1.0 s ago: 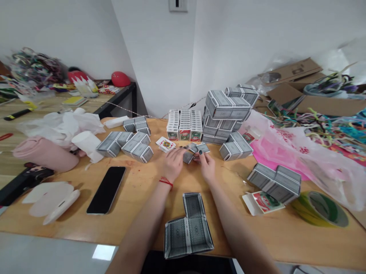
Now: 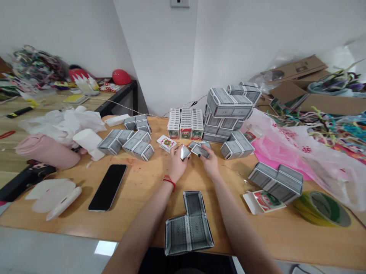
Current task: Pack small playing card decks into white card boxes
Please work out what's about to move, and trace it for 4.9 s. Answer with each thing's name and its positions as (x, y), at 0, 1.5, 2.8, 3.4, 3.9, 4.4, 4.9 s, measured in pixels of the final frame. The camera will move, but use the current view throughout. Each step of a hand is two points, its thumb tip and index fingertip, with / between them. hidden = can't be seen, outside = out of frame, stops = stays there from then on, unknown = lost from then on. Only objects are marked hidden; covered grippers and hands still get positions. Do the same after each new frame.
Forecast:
flat playing card, dark face card: (200, 151) (194, 157) (193, 157) (191, 158) (191, 155) (191, 152) (190, 152)
left hand: (186, 158)/(184, 146) (183, 152)/(181, 150) (183, 152)/(182, 151) (184, 152)/(184, 152) (185, 153)/(181, 146) (179, 149)/(180, 145) (177, 148)/(180, 146)
right hand: (200, 155)/(202, 146) (196, 156)/(194, 151) (198, 154)/(198, 156) (193, 155)/(196, 159) (202, 154)/(210, 146) (199, 155)/(209, 146) (205, 148)/(205, 154)

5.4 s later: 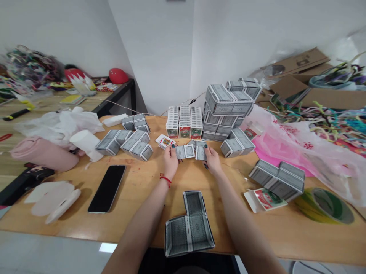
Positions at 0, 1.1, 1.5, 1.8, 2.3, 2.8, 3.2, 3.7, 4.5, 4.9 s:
folded grey playing card sleeve: (180, 152) (183, 153) (183, 153) (185, 152) (186, 152) (187, 153) (187, 154) stops
left hand: (174, 147)/(177, 146) (182, 150)/(179, 146) (182, 150)/(179, 147) (184, 151)/(182, 144) (187, 152)/(184, 145) (187, 153)/(185, 145) (192, 162)/(185, 142) (191, 163)/(189, 149) stops
right hand: (205, 147)/(204, 152) (201, 152)/(204, 148) (201, 151)/(204, 147) (201, 152)/(203, 147) (198, 153)/(200, 146) (197, 155)/(199, 148) (197, 155)/(200, 149) (199, 155)/(202, 149) (201, 155)/(204, 148) (202, 157)/(204, 149)

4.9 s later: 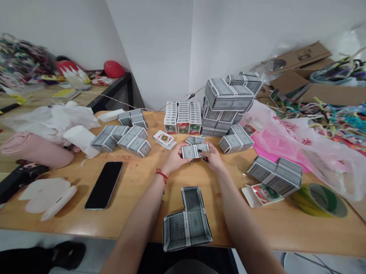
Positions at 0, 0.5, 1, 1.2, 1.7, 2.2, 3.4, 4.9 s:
left hand: (191, 161)/(188, 147) (192, 160)/(189, 147) (196, 163)/(196, 153) (196, 163)/(196, 154) (193, 160)/(191, 146) (190, 158)/(190, 145) (187, 159)/(186, 146) (189, 161)/(190, 145)

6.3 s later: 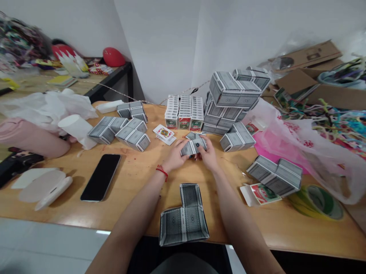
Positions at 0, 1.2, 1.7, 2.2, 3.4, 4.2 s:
folded grey playing card sleeve: (187, 149) (180, 149) (180, 150) (181, 149) (190, 140) (193, 138)
folded grey playing card sleeve: (200, 144) (191, 153) (191, 154) (191, 153) (194, 152) (197, 151)
left hand: (188, 156)/(190, 141) (178, 140)/(179, 134) (179, 140)/(181, 138) (179, 140)/(181, 138) (190, 149)/(186, 153) (172, 142)/(171, 135)
right hand: (198, 144)/(199, 137) (185, 159)/(187, 144) (184, 159)/(187, 145) (184, 159)/(186, 144) (197, 146)/(197, 149) (200, 143)/(199, 145)

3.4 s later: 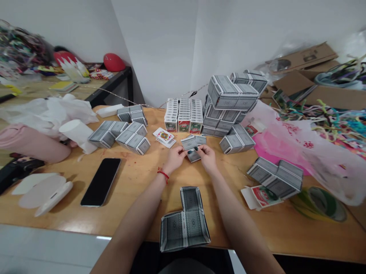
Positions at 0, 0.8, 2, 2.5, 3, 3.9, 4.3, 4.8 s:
folded grey playing card sleeve: (189, 143) (192, 141) (194, 140) (192, 138) (180, 136) stops
folded grey playing card sleeve: (194, 155) (197, 154) (199, 155) (194, 152) (186, 149) (181, 151) stops
flat playing card, red face card: (164, 136) (164, 135) (188, 145) (193, 148) (199, 145) stops
left hand: (190, 152)/(186, 156) (172, 145)/(171, 138) (183, 150)/(188, 152) (186, 152)/(190, 147) (181, 144)/(182, 144) unknown
right hand: (196, 149)/(197, 152) (200, 145)/(199, 148) (201, 145)/(200, 145) (198, 146)/(197, 144) (199, 146)/(201, 142) stops

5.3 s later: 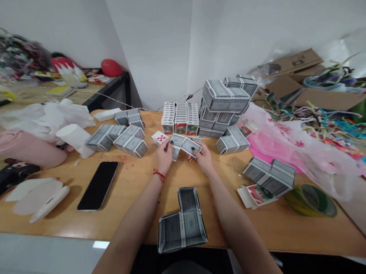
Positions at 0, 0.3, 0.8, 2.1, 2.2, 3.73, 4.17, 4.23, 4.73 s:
folded grey playing card sleeve: (177, 141) (177, 142) (179, 142) (183, 144) (183, 144) (187, 146) (181, 143) stops
folded grey playing card sleeve: (175, 154) (175, 155) (176, 155) (179, 156) (179, 156) (185, 159) (181, 156) stops
left hand: (172, 144)/(172, 139) (172, 145)/(172, 139) (173, 146)/(174, 139) (177, 147)/(178, 141) (177, 147)/(178, 141) (182, 149)/(184, 143) (176, 147)/(174, 142) stops
right hand: (193, 149)/(194, 143) (193, 149)/(193, 144) (194, 149)/(193, 144) (194, 151)/(194, 145) (194, 151)/(194, 145) (193, 150)/(195, 146) (204, 146)/(205, 143) (204, 148)/(204, 142) (196, 152)/(196, 142)

